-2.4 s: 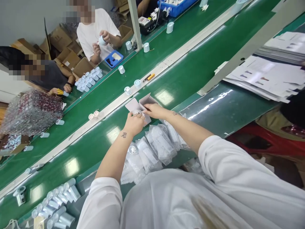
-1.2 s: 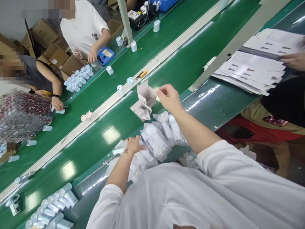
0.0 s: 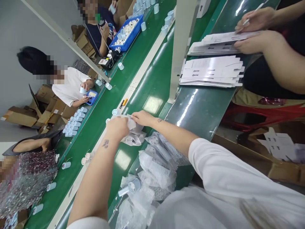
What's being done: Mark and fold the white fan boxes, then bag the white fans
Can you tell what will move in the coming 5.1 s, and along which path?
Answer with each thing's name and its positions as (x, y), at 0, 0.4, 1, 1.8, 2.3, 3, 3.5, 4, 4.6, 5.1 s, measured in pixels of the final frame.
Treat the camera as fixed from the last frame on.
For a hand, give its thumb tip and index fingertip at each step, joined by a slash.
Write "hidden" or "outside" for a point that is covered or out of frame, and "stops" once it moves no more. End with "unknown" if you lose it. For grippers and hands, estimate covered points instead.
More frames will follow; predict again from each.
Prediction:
white cardboard fan box: (135, 130) (139, 121) (137, 121) (145, 113) (160, 134) stops
white fan in bubble bag: (129, 124) (136, 111) (131, 113) hidden hidden hidden hidden hidden hidden hidden
white handheld fan: outside outside outside outside outside outside (119, 209) outside outside outside
bubble wrap bag: hidden hidden hidden hidden (134, 213) (134, 213) (134, 213) (119, 217) (115, 226) (115, 219)
left hand: (125, 127)/(127, 123) (132, 117)/(133, 108) (138, 124)/(131, 116) (115, 162)/(115, 155) outside outside outside/(121, 225) (129, 225)/(126, 225) outside outside
right hand: (133, 117)/(133, 120) (139, 108)/(138, 111) (138, 111)/(135, 105) (146, 111)/(147, 108) unknown

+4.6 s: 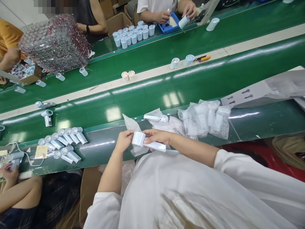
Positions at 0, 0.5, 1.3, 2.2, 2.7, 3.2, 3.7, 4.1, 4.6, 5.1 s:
white handheld fan: (147, 142) (160, 139) (163, 142) (218, 113) stops
bubble wrap bag: (132, 126) (137, 122) (147, 129) (215, 116) (216, 117) stops
white handheld fan: (80, 135) (80, 135) (80, 135) (80, 135) (80, 135) (83, 133) (165, 117) (170, 132) (164, 133) (156, 142)
bubble wrap bag: hidden hidden hidden (135, 139) (140, 142) (140, 142) (136, 140) (140, 137) (130, 129) (137, 132)
left hand: (134, 134)/(136, 133) (142, 139)/(145, 138) (156, 144)/(158, 143) (157, 137)/(157, 137) (98, 147)/(100, 146) (90, 134)/(92, 138) (152, 146)/(146, 144) (128, 136)/(129, 134) (143, 140)/(143, 137) (137, 133)/(138, 133)
right hand: (145, 143)/(139, 136) (154, 135)/(156, 131) (162, 137)/(166, 136) (225, 116)/(239, 108) unknown

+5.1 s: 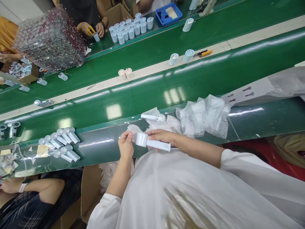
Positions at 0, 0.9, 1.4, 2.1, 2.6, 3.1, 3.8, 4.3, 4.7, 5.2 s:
white handheld fan: (152, 142) (165, 145) (169, 132) (172, 118) (173, 120) stops
bubble wrap bag: (134, 132) (145, 130) (178, 137) (172, 119) (173, 121) stops
white handheld fan: (71, 154) (71, 154) (71, 154) (71, 154) (68, 156) (94, 148) (151, 133) (169, 157) (171, 152) (168, 150)
bubble wrap bag: hidden hidden hidden (148, 134) (123, 143) (120, 133) (145, 138) (145, 138) (142, 140) (153, 140)
left hand: (133, 134)/(133, 134) (155, 147)/(157, 146) (205, 161)/(209, 165) (135, 138)/(136, 136) (83, 143)/(86, 149) unknown
right hand: (146, 139)/(143, 137) (161, 138)/(164, 137) unknown

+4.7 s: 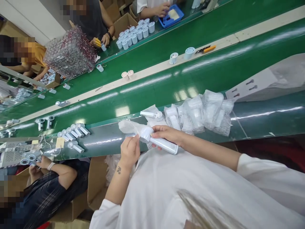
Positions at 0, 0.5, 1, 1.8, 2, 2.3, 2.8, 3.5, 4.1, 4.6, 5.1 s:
white handheld fan: (159, 141) (159, 141) (170, 133) (185, 114) (178, 112) stops
bubble wrap bag: (132, 128) (144, 131) (168, 133) (178, 115) stops
white handheld fan: (84, 129) (84, 129) (84, 129) (83, 128) (84, 126) (133, 123) (187, 124) (173, 141) (174, 144) (175, 144) (179, 136)
bubble wrap bag: hidden hidden hidden (155, 124) (155, 124) (156, 124) (157, 124) (152, 126) (152, 129) (156, 130) (171, 129)
left hand: (136, 140)/(139, 136) (150, 143)/(152, 141) (172, 152)/(178, 149) (86, 127)/(87, 129) (86, 126)/(92, 129) (129, 131)/(138, 137) (158, 132)/(158, 131) (158, 132)/(158, 133) (159, 140)/(162, 140) (163, 139)/(165, 141) (176, 148)/(182, 152)
right hand: (150, 136)/(149, 133) (155, 134)/(159, 133) (176, 125)/(173, 133) (173, 128)/(166, 123) (166, 120)/(165, 117) (131, 116)/(131, 116) (186, 122)/(184, 117) (171, 138)/(164, 135) (166, 138)/(168, 139) (171, 137)/(176, 139) (176, 132)/(174, 135)

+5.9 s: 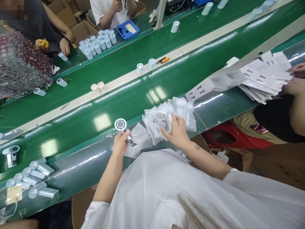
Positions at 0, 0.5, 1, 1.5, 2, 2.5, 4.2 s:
white handheld fan: (125, 132) (158, 132) (151, 150) (152, 151) (154, 151) (151, 147) (145, 147)
bubble wrap bag: (140, 137) (140, 133) (140, 134) (131, 133) (131, 128) (132, 122) (143, 128)
left hand: (130, 130)/(131, 131) (144, 148)/(145, 148) (136, 139)/(138, 139) (134, 148)/(135, 147) (141, 148)/(144, 146) (136, 151)/(139, 148) (142, 147)/(142, 148)
right hand: (158, 129)/(166, 116) (158, 132)/(154, 131) (152, 149)/(144, 141) (145, 148)/(141, 143) (145, 147)/(143, 137) (147, 141)/(149, 135) (153, 140)/(155, 141)

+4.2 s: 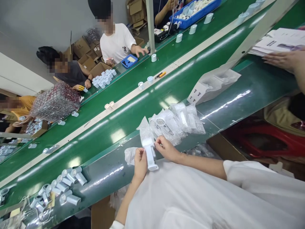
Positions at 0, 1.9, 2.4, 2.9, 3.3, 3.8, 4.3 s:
white handheld fan: (150, 151) (151, 139) stops
bubble wrap bag: (146, 134) (151, 140) (150, 140) stops
white handheld fan: (79, 176) (79, 176) (79, 176) (79, 176) (80, 178) (115, 170) (144, 163)
bubble wrap bag: hidden hidden hidden (124, 208) (107, 181) (117, 171) (127, 167)
left hand: (145, 151)/(146, 152) (133, 211)/(134, 210) (139, 196)/(138, 199) (129, 211)/(128, 217) (81, 186)/(81, 190) (107, 191)/(109, 187) (133, 175)/(130, 170)
right hand: (156, 144)/(157, 145) (149, 147)/(149, 138) unknown

